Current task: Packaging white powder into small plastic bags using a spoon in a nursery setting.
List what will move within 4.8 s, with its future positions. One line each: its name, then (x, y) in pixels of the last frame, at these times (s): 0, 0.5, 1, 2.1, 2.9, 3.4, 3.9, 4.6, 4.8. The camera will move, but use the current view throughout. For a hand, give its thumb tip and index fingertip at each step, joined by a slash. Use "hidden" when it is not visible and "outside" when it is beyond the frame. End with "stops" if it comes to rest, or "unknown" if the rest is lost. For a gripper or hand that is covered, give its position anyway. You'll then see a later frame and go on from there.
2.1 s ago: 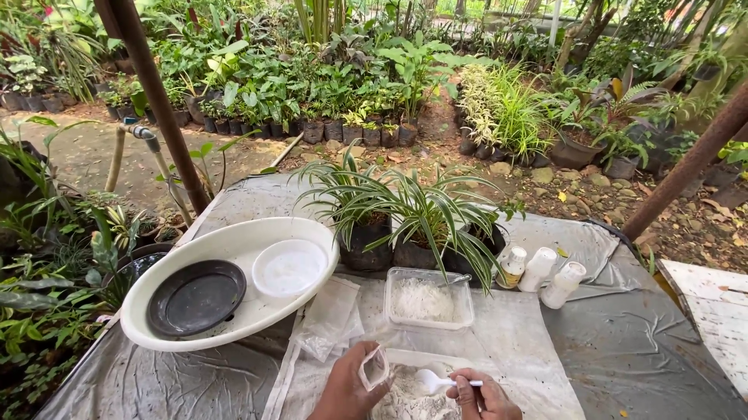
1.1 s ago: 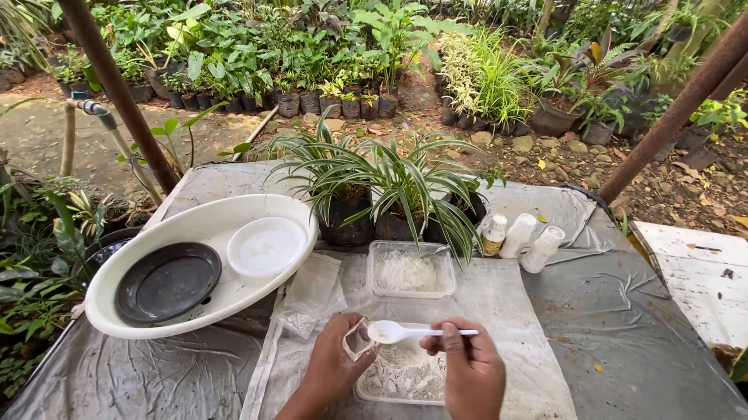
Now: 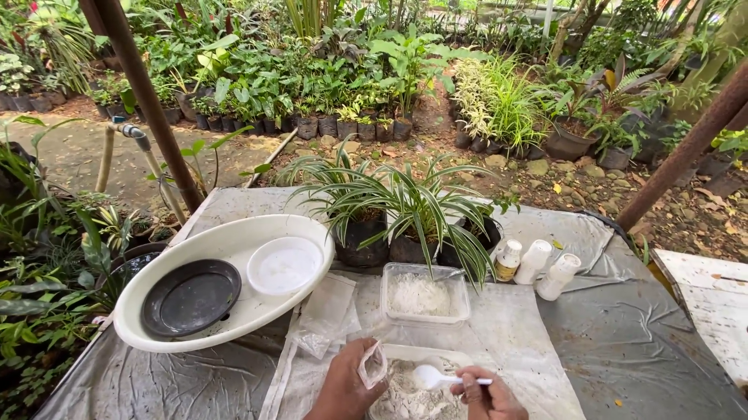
white plastic spoon: (444, 379) (420, 362) (432, 367) (439, 362) (441, 369) (443, 367) (427, 360) (444, 364) (434, 369)
right hand: (468, 377)/(463, 374) (447, 367)/(440, 361) (454, 383)/(447, 376) (478, 364)/(471, 359) (456, 377)/(455, 369) (472, 368)/(466, 366) (456, 365)/(452, 359) (469, 379)/(464, 369) (453, 375)/(450, 370)

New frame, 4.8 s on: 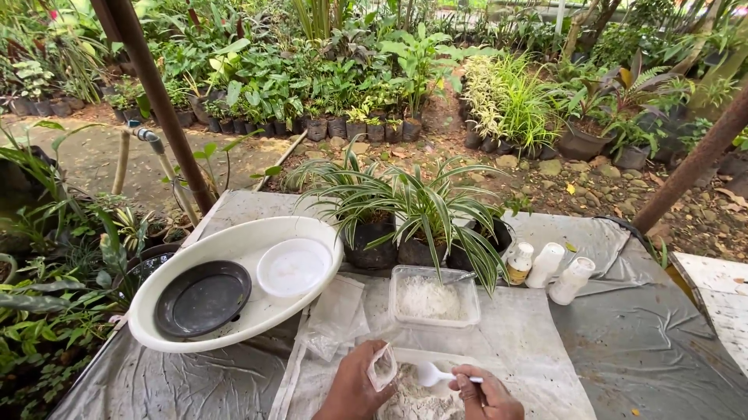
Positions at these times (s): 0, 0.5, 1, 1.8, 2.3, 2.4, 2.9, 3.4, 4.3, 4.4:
white plastic spoon: (443, 376) (455, 377) (400, 374) (444, 389) (462, 370) (454, 366) (396, 373) (459, 375) (436, 380) (445, 378)
right hand: (462, 382)/(459, 376) (486, 378)/(480, 374) (421, 389)/(416, 382) (465, 389)/(461, 385) (498, 373)/(490, 369) (490, 371)/(483, 368) (412, 389)/(408, 384) (480, 384)/(471, 379) (456, 381)/(454, 377) (471, 382)/(467, 378)

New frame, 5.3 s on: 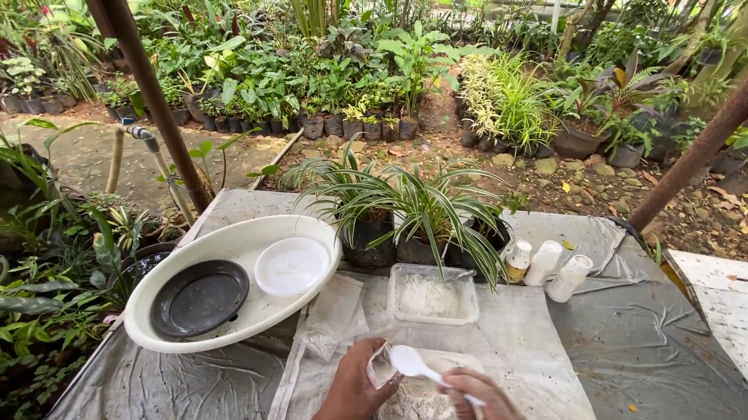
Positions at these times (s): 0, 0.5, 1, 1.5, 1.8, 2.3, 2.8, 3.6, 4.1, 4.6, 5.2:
white plastic spoon: (429, 373) (441, 382) (456, 370) (410, 363) (432, 372) (441, 377) (462, 375) (464, 374) (437, 374) (455, 371) (427, 373)
right hand: (448, 396)/(446, 383) (461, 384)/(459, 377) (494, 378)/(487, 372) (426, 381)/(424, 372) (457, 392)/(454, 379) (460, 384)/(458, 375) (498, 379)/(490, 377) (489, 382)/(488, 371) (457, 377)/(454, 372) (491, 372)/(485, 369) (460, 385)/(449, 378)

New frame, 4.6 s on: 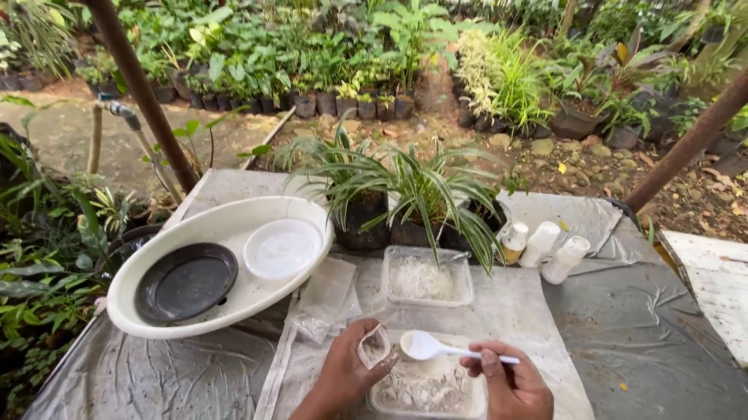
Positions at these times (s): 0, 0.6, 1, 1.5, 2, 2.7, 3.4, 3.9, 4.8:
white plastic spoon: (449, 350) (421, 351) (471, 361) (437, 355) (437, 355) (384, 350) (435, 357) (428, 363) (427, 349)
right hand: (485, 352)/(479, 348) (453, 363)/(443, 356) (498, 366)/(490, 362) (454, 368)/(449, 360) (458, 364)/(452, 356) (398, 376)/(392, 364) (456, 363)/(453, 357) (448, 365)/(443, 359) (462, 358)/(456, 351)

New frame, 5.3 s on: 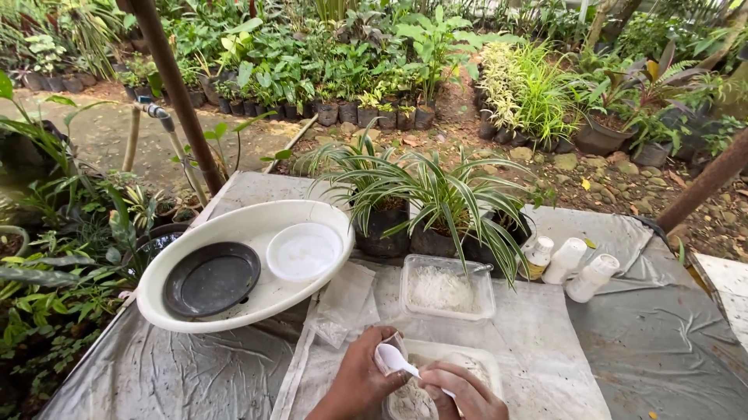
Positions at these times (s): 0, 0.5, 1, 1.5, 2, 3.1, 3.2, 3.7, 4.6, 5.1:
white plastic spoon: (409, 367) (407, 363) (448, 362) (433, 367) (467, 367) (473, 371) (470, 376) stops
small clear plastic bag: (389, 356) (388, 354) (390, 353) (386, 351) (387, 354) (375, 359) (375, 364) (373, 362) (362, 367) (365, 365)
left hand: (406, 376)/(399, 338) (405, 373)/(401, 342) (411, 375)/(401, 329) (406, 371)/(400, 341) (410, 374)/(402, 341) (383, 341)/(387, 340) (378, 342)/(382, 339) (366, 340)/(361, 338) (344, 355)/(334, 364) (348, 357)/(347, 348)
right hand: (422, 383)/(422, 379) (417, 375)/(416, 369) (476, 387)/(470, 373) (449, 377)/(447, 371) (500, 378)/(494, 372) (503, 369)/(509, 359) (502, 370)/(513, 362) (373, 385)/(379, 366) (381, 372)/(379, 369) (393, 371)/(384, 366)

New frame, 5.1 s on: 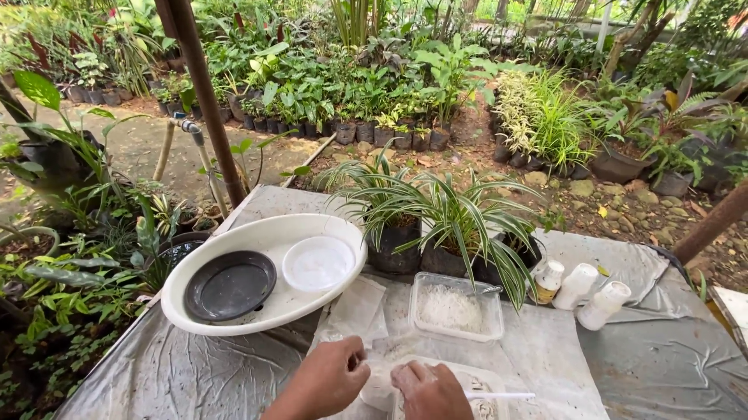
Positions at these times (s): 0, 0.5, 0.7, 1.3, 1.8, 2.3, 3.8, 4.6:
small clear plastic bag: (378, 383) (379, 388) (380, 388) (384, 386) (378, 384) (395, 370) stops
left hand: (361, 372)/(360, 363) (348, 384)/(358, 382) (345, 386)/(356, 387) (352, 380)/(357, 388) (358, 367)/(374, 358) (397, 390)/(398, 357) (406, 384)/(402, 361) (413, 387)/(405, 350)
right hand: (404, 392)/(395, 386) (410, 388)/(397, 377) (410, 390)/(396, 381) (408, 386)/(397, 375) (400, 396)/(400, 390) (394, 397)/(397, 397) (508, 383)/(491, 386) (505, 394)/(520, 377)

